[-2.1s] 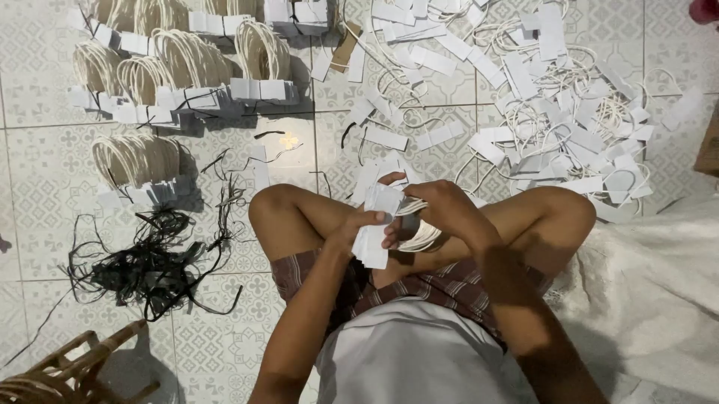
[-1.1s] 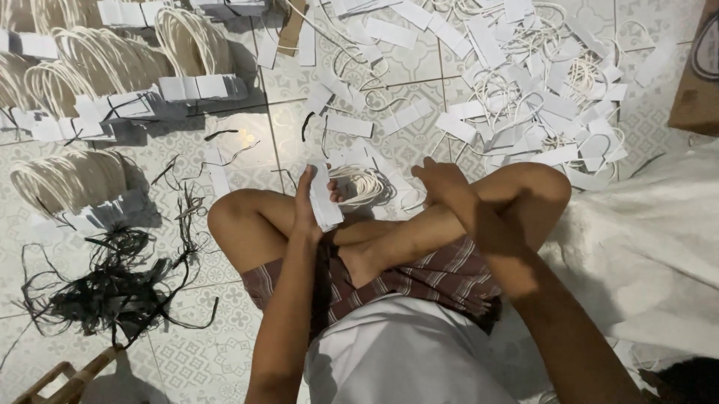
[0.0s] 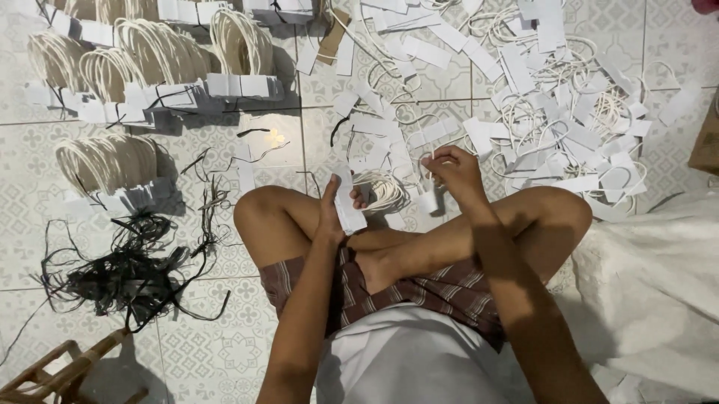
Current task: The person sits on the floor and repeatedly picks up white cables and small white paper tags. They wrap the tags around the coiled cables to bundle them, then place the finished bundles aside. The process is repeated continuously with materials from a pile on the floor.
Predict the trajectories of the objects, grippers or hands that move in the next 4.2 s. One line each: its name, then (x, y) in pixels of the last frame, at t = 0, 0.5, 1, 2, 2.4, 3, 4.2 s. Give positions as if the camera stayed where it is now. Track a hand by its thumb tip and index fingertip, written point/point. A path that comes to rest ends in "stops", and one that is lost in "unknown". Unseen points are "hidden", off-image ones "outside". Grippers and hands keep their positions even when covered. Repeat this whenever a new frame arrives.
stack of white cord handles with paper tags: (359, 202) (370, 210) (362, 209) (361, 195) (361, 194) (364, 200) (378, 198)
white cord handle with folded paper tag: (428, 189) (404, 189) (404, 203) (412, 206) (409, 203) (407, 199) (407, 191)
left hand: (331, 172)/(351, 173) (378, 207)/(364, 183) (379, 206)/(366, 183) (369, 196)/(350, 167) (370, 194)/(350, 166) (354, 190)/(359, 180) (374, 194)/(367, 179)
right hand: (425, 163)/(432, 158) (417, 183)/(427, 180) (395, 227)/(401, 197) (396, 225)/(402, 221) (399, 223)/(405, 215) (419, 206)/(415, 203) (402, 220)/(399, 206)

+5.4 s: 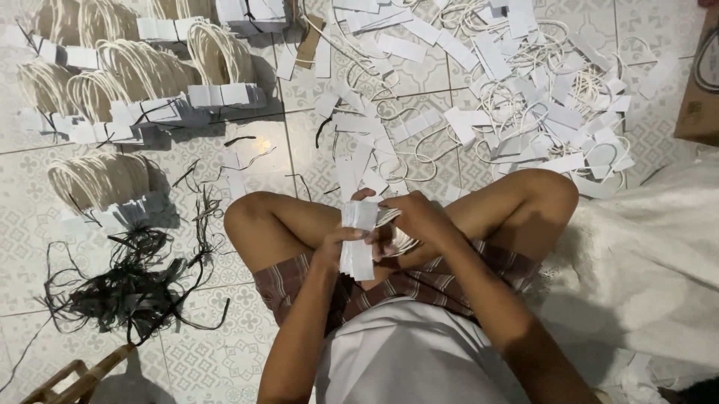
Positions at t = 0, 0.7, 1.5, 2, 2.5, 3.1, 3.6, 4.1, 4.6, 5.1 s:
stack of white cord handles with paper tags: (370, 236) (315, 199) (326, 201) (324, 201) (342, 218) (343, 210) (344, 215) (338, 212) (344, 214) (351, 212)
white cord handle with paper tag: hidden (400, 187) (396, 183) (399, 179) (364, 210) (378, 208) (379, 192) (375, 188) (369, 196) (352, 216)
left hand: (363, 235)/(372, 190) (293, 194)/(299, 194) (311, 192)/(317, 192) (310, 194)/(320, 189) (353, 213)/(344, 185) (370, 201)/(335, 179) (363, 209)/(337, 179) (358, 201)/(326, 177) (347, 205)/(343, 192) (348, 215)/(348, 187)
right hand: (402, 221)/(382, 209) (406, 178)/(412, 168) (403, 188)/(400, 180) (412, 178)/(410, 170) (387, 223)/(382, 212) (406, 215)/(403, 209) (425, 179)/(429, 165) (413, 198)/(419, 159) (381, 210)/(384, 202) (365, 224)/(369, 220)

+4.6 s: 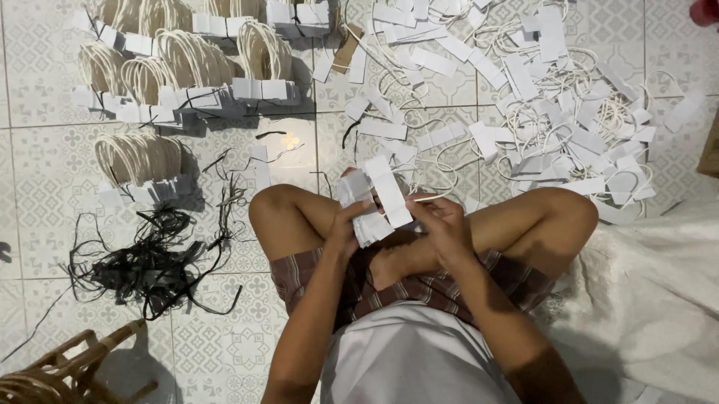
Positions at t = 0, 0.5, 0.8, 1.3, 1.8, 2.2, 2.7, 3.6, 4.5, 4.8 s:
stack of white cord handles with paper tags: (366, 210) (375, 207) (374, 207) (371, 210) (363, 201) (368, 208) (351, 194) (342, 192) (347, 197) (349, 197)
white cord handle with paper tag: (394, 193) (376, 210) hidden hidden hidden hidden hidden hidden hidden hidden
white cord handle with paper tag: hidden hidden hidden (423, 171) (423, 171) (423, 171) (437, 161) (422, 185) stops
left hand: (371, 201)/(366, 189) (372, 209)/(373, 183) (366, 214)/(353, 155) (359, 212)/(351, 157) (348, 188)/(371, 169) (350, 190)/(375, 183) (338, 189)/(341, 155) (319, 181)/(345, 163) (326, 182)/(348, 168) (330, 182)/(355, 166)
right hand: (407, 206)/(410, 199) (389, 218)/(393, 215) (402, 210)/(404, 210) (407, 205)/(413, 210) (446, 177)/(447, 169) (444, 187)/(448, 177) (483, 156)/(482, 156) (445, 192)/(462, 183) (428, 183)/(434, 173) (432, 180)/(437, 181)

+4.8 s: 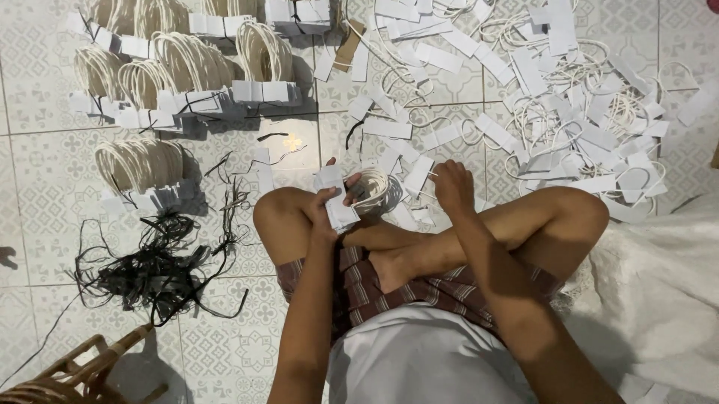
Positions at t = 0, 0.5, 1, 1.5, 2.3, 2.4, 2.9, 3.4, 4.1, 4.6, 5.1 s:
stack of white cord handles with paper tags: (348, 195) (349, 196) (376, 213) (376, 192) (379, 184) (379, 184) (368, 187) (366, 185) (377, 213) (387, 212) (389, 170)
white cord handle with paper tag: (424, 177) (432, 171) (389, 203) hidden hidden hidden hidden hidden hidden hidden hidden
left hand: (329, 181)/(354, 164) (330, 178)/(358, 170) (373, 202)/(374, 156) (378, 192)/(381, 176) (359, 175)/(366, 183) (360, 176)/(367, 184) (338, 174)/(357, 183) (342, 161)/(366, 175) (377, 217)/(371, 160) (400, 213)/(386, 161) (373, 150)/(385, 150)
right hand: (432, 175)/(437, 176) (439, 161)/(444, 159) (403, 183)/(394, 181) (377, 228)/(378, 213) (373, 250)/(385, 212) (380, 266)/(385, 212) (376, 216)/(369, 209) (367, 228)/(368, 219) (372, 264)/(357, 184) (381, 255)/(372, 181) (439, 118)/(445, 82)

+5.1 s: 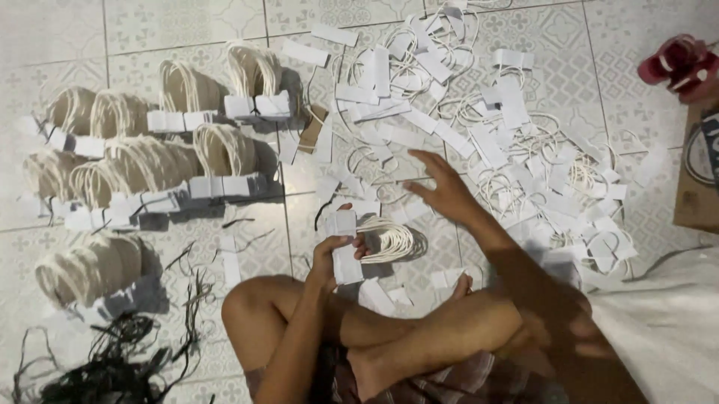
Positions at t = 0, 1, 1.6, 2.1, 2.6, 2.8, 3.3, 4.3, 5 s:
stack of white cord handles with paper tags: (362, 245) (342, 175) (355, 223) (381, 208) (373, 186) (363, 185) (400, 192) (306, 238) (322, 264)
pile of loose white cord handles and tags: (500, 157) (470, 114) (512, 163) (505, 189) (458, 172) (441, 160) (424, 156) stops
left hand: (344, 227)/(356, 224) (310, 175)/(325, 140) (327, 211)/(340, 218) (358, 190)/(368, 199) (346, 167)/(357, 176) (340, 174)/(360, 149) (377, 176)/(403, 149) (286, 239)/(292, 228) (312, 263)/(316, 256)
right hand: (407, 187)/(409, 152) (383, 96)/(392, 61) (380, 177)/(382, 148) (539, 169)/(567, 145) (472, 165)/(495, 139) (464, 166)/(483, 133) (558, 168)/(601, 149) (425, 185)/(448, 148) (420, 231)/(423, 216)

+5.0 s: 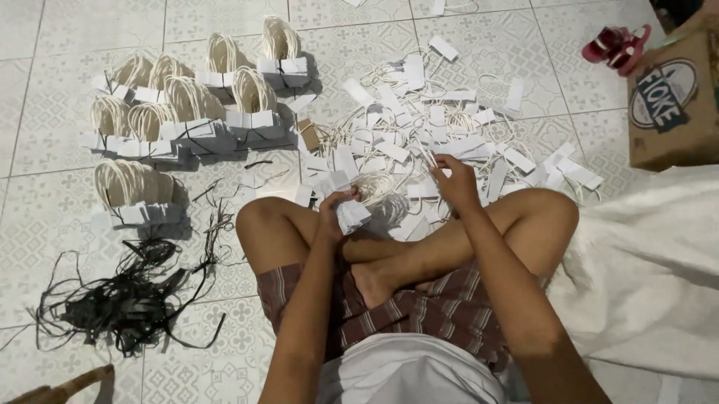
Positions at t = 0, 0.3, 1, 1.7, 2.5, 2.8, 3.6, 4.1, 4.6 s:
stack of white cord handles with paper tags: (353, 198) (358, 188) (349, 174) (361, 172) (358, 170) (361, 169) (365, 175) (368, 180) (370, 188)
white cord handle with paper tag: (425, 177) (416, 178) (404, 156) (389, 168) (379, 159) (376, 154) hidden hidden hidden
left hand: (345, 195)/(348, 192) (352, 181)/(356, 175) (344, 156)/(323, 151) (370, 166)/(350, 145) (370, 163)/(348, 139) (378, 169)/(359, 145) (379, 171)/(367, 144) (383, 180)/(369, 154) (383, 184)/(373, 161)
right hand: (432, 172)/(434, 161) (418, 165)/(421, 155) (427, 144)/(428, 136) (406, 153)/(406, 148) (376, 174)/(388, 149) (379, 171)/(385, 148) (360, 213)/(367, 153) (362, 216)/(370, 157) (366, 216)/(369, 163)

